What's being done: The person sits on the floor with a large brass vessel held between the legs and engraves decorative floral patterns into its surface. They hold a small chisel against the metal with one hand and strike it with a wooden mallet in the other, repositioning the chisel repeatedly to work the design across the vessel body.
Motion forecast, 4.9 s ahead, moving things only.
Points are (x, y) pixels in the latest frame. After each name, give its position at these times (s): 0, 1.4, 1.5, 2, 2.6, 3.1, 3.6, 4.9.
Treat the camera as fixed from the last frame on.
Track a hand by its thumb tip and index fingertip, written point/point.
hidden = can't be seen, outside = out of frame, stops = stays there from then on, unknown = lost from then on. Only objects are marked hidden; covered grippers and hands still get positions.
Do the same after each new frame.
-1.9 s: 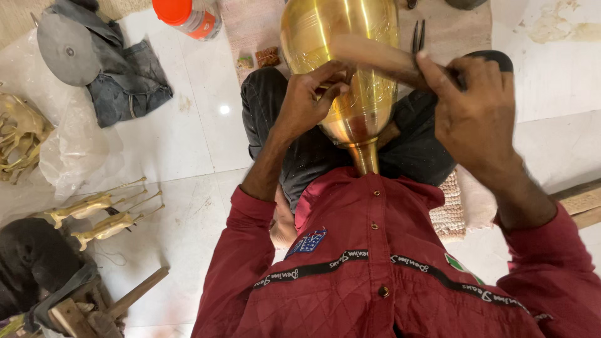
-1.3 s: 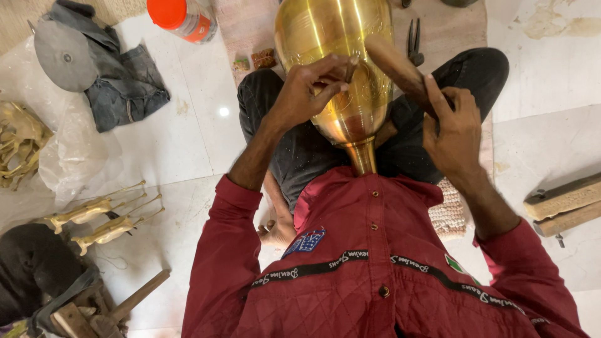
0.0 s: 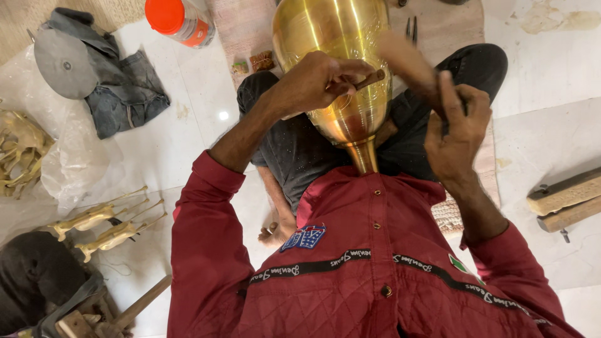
wooden mallet stick: (423, 77) (403, 91) (399, 87) (403, 71) (429, 78) (441, 132) (408, 109) (378, 33)
small metal chisel: (368, 81) (348, 79) (345, 79) (345, 80) (359, 86) (366, 106) (363, 100) (335, 81)
left hand: (352, 88)/(372, 68) (342, 91)/(352, 60) (340, 91)/(346, 62) (339, 91)/(345, 64) (343, 95)/(363, 72) (348, 97)/(374, 97) (357, 104)/(379, 99) (330, 92)/(329, 66)
right hand: (436, 116)/(444, 77) (421, 123)/(423, 90) (419, 120)/(418, 84) (447, 95)/(430, 66) (438, 111)/(451, 72) (434, 138)/(452, 121) (431, 141)/(427, 106) (437, 55)/(401, 28)

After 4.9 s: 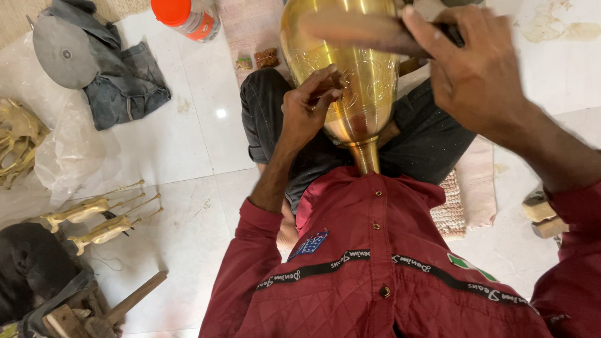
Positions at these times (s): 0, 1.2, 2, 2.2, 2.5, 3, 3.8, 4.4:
wooden mallet stick: (385, 35) (324, 38) (409, 68) (404, 66) (413, 54) (412, 53) (396, 72) (395, 74)
small metal chisel: (338, 82) (318, 94) (353, 74) (357, 74) (359, 75) (362, 75) (357, 83) (349, 86)
left hand: (333, 92)/(333, 66) (328, 101)/(305, 86) (349, 87)/(359, 64) (352, 87)/(361, 57) (350, 89)/(362, 59) (348, 87)/(367, 60) (347, 93)/(361, 66) (342, 97)/(351, 68)
right hand: (442, 58)/(408, 30) (395, 50)/(362, 27) (435, 98)/(432, 67) (437, 98)/(428, 66) (442, 84)/(439, 50) (437, 86)/(440, 51) (439, 103)/(449, 66) (429, 108)/(421, 74)

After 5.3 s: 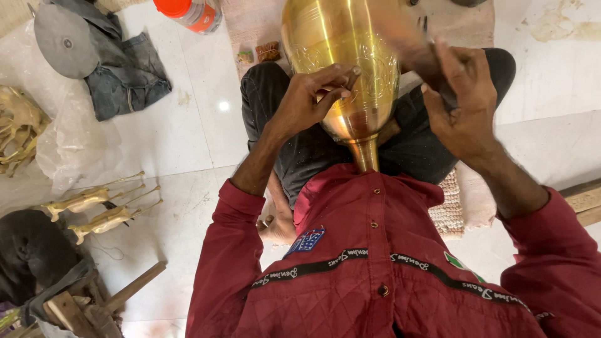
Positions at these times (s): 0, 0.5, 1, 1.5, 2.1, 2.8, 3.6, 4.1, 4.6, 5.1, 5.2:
wooden mallet stick: (419, 53) (410, 42) (385, 47) (411, 44) (424, 19) (373, 6) (332, 26) (359, 28) (356, 29) (345, 33) (344, 20)
small metal chisel: (351, 81) (344, 83) (321, 79) (355, 49) (353, 55) (339, 54) (325, 75) (318, 77) (317, 80) (324, 71) (330, 64)
left hand: (344, 92)/(350, 64) (337, 98)/(339, 70) (326, 85)/(318, 61) (354, 69)/(355, 31) (349, 73)/(355, 37) (340, 71)/(336, 36) (333, 83)/(316, 64) (331, 84)/(307, 68) (331, 83)/(306, 75) (337, 74)/(319, 55) (339, 74)/(323, 50)
right hand: (436, 90)/(445, 45) (425, 80)/(416, 44) (438, 75)/(421, 45) (453, 77)/(439, 46) (457, 49)/(447, 12) (440, 30)/(411, 0) (409, 29)/(375, 10) (409, 35)/(388, 18) (398, 36)/(380, 16) (400, 35)/(375, 12) (427, 28)/(390, 5)

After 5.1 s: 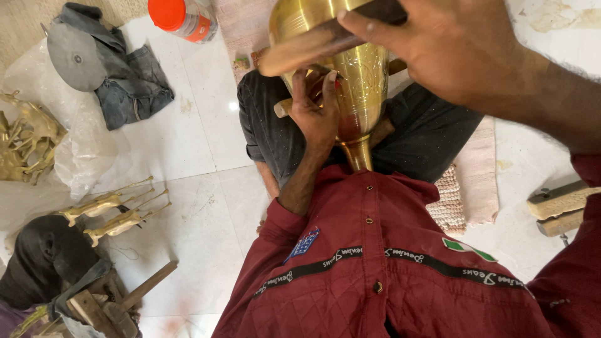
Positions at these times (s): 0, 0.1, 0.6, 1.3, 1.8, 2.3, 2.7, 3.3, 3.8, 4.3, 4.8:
wooden mallet stick: (331, 39) (330, 26) (402, 30) (427, 80) (416, 56) (456, 15) (408, 7) (394, 35) (391, 26) (383, 8) (349, 26)
small metal chisel: (319, 73) (325, 66) (348, 53) (380, 73) (349, 46) (351, 45) (349, 44) (338, 55) (342, 52) (342, 57) (329, 63)
left hand: (332, 75)/(314, 58) (335, 75)/(318, 52) (341, 65)/(345, 34) (356, 78)/(389, 62) (347, 59)/(354, 26) (349, 60)/(358, 25) (347, 60)/(349, 20) (342, 71)/(340, 36) (346, 68)/(342, 30) (343, 72)/(339, 37) (333, 76)/(321, 44)
right hand: (385, 38)/(358, 17) (413, 29)/(374, 8) (462, 55)/(438, 24) (441, 123)/(453, 84) (433, 93)/(440, 53) (457, 44)/outside (447, 28)/outside (446, 60)/(425, 31) (451, 30)/(425, 14) (432, 24)/(406, 7) (422, 22)/(378, 4)

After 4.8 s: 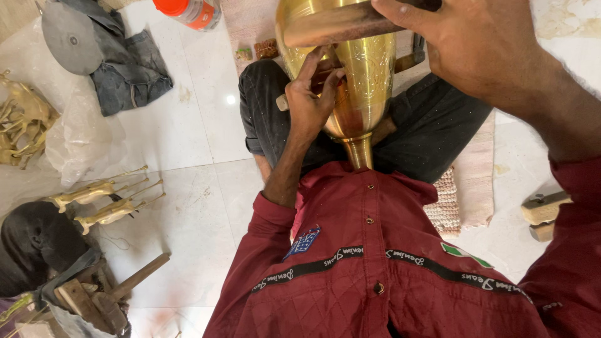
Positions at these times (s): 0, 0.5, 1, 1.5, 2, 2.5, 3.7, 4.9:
wooden mallet stick: (357, 22) (346, 37) (338, 49) (330, 68) (371, 32) (334, 47) (396, 17) (450, 44)
small metal chisel: (332, 59) (329, 69) (326, 78) (324, 91) (322, 80) (322, 83) (345, 56) (370, 55)
left hand: (337, 72)/(326, 39) (340, 73)/(324, 50) (336, 81)/(319, 65) (339, 87)/(321, 76) (336, 81)/(314, 75) (337, 85)/(318, 78) (349, 69)/(344, 43) (358, 67)/(377, 34)
right hand: (430, 21)/outside (415, 30)/(375, 14) (392, 56)/(370, 30) (388, 69)/(355, 54) (430, 33)/(404, 21) (405, 39)/(371, 32) (484, 36)/(436, 10) (485, 82)/(486, 43)

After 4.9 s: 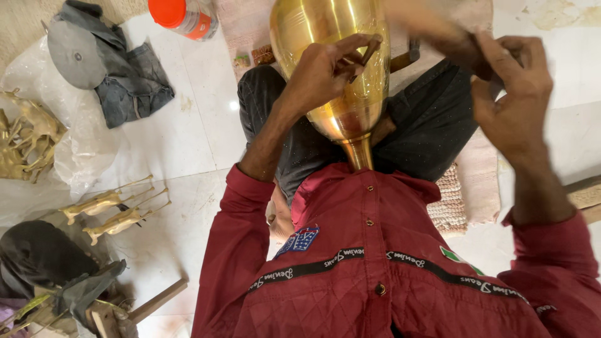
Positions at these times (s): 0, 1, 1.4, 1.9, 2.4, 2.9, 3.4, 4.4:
wooden mallet stick: (446, 40) (423, 86) (410, 58) (429, 27) (379, 32) (339, 50) (344, 53) (339, 53)
small metal chisel: (367, 55) (352, 47) (345, 60) (350, 60) (341, 64) (326, 80) (313, 90) (321, 85)
left hand: (355, 68)/(372, 35) (351, 59)/(356, 26) (344, 76)/(347, 41) (340, 75)/(353, 38) (338, 77)/(338, 45) (333, 87)/(319, 71) (327, 95)/(303, 84) (334, 89)/(312, 71)
right hand: (484, 77)/(483, 37) (441, 123)/(443, 84) (455, 86)/(439, 58) (465, 60)/(451, 22) (444, 39)/(407, 24) (411, 42)/(365, 32) (393, 60)/(368, 40) (380, 63)/(352, 44)

